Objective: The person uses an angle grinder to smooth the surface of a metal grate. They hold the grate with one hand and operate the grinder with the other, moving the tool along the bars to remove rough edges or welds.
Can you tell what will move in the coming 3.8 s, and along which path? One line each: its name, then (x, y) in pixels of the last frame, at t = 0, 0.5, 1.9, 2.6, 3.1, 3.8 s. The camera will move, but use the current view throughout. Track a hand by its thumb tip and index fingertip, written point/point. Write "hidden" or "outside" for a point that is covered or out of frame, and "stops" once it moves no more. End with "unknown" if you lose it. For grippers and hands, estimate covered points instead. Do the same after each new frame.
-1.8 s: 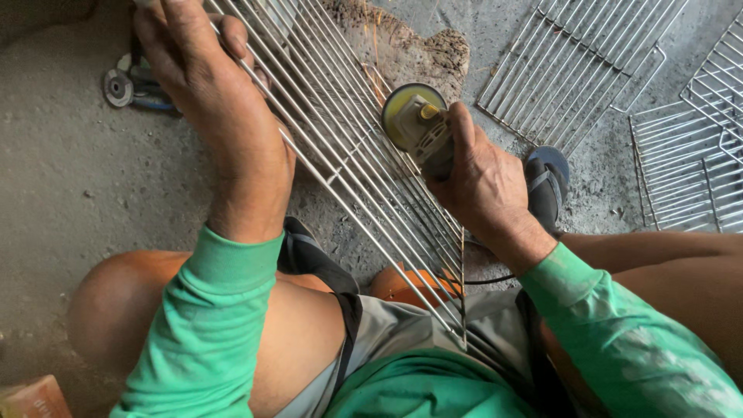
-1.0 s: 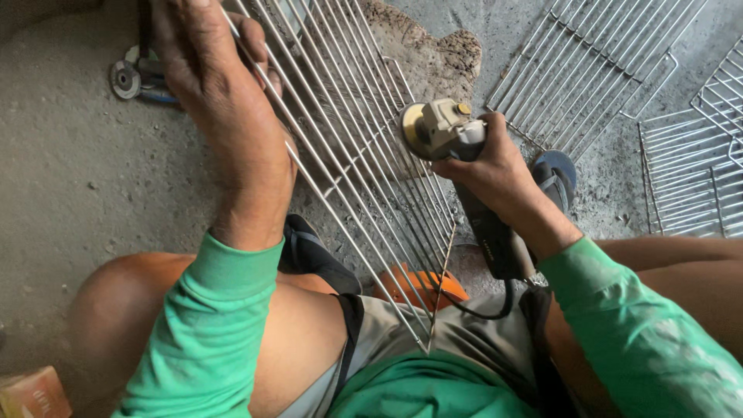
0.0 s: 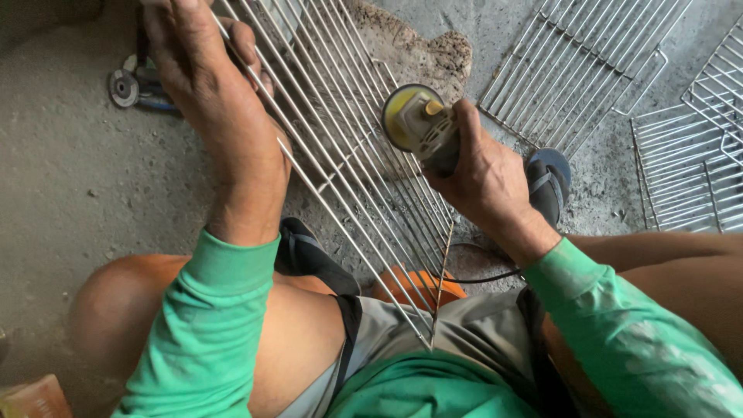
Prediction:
angle grinder with yellow disc: (435, 144) (434, 155) (442, 147) (460, 149) (463, 149) (449, 136)
left hand: (188, 9)/outside (170, 4)/(216, 6) (185, 8)/outside (189, 17)/outside (194, 20)/outside (188, 7)/(222, 15)
right hand: (427, 169)/(460, 105) (430, 177)/(455, 115) (433, 170)/(461, 111) (435, 163)/(468, 108) (436, 165)/(472, 111) (444, 155)/(467, 102)

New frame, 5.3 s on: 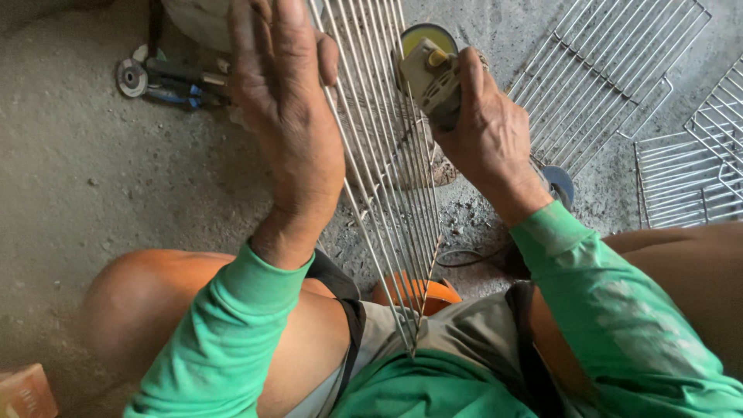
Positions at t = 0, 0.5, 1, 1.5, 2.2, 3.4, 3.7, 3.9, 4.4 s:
metal wire grate: (389, 163) (384, 167) (383, 167) (383, 172) (376, 145) (367, 146) stops
angle grinder with yellow disc: (443, 98) (474, 132) (478, 130) (484, 128) (474, 198) (490, 201) (484, 192) (481, 198) (477, 195)
left hand: (285, 10)/(308, 7) (276, 12)/(303, 13) (278, 29)/(304, 48) (279, 19)/(304, 24) outside/(279, 43) outside/(271, 47) outside/(271, 51) outside/(270, 52) outside/(266, 55)
right hand: (442, 116)/(468, 64) (452, 149)/(493, 91) (446, 117)/(486, 81) (454, 116)/(490, 78) (468, 216)/(486, 172) (467, 213)/(495, 168) (462, 206)/(493, 160) (465, 216)/(493, 167) (464, 213)/(491, 166)

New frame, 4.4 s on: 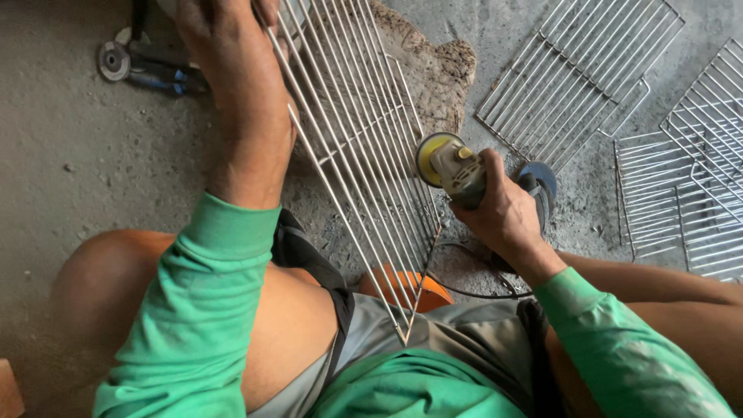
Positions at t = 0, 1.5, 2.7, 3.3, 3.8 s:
metal wire grate: (359, 130) (355, 130) (360, 134) (360, 147) (360, 154)
angle grinder with yellow disc: (467, 185) (475, 164) (466, 157) (443, 185) (516, 155)
left hand: outside/(252, 30) outside/(257, 17) outside outside (260, 49)/(289, 16)
right hand: (454, 202)/(481, 154) (454, 182)/(483, 134) (440, 161)/(470, 119) (423, 216)/(438, 139) (479, 173)/(515, 98)

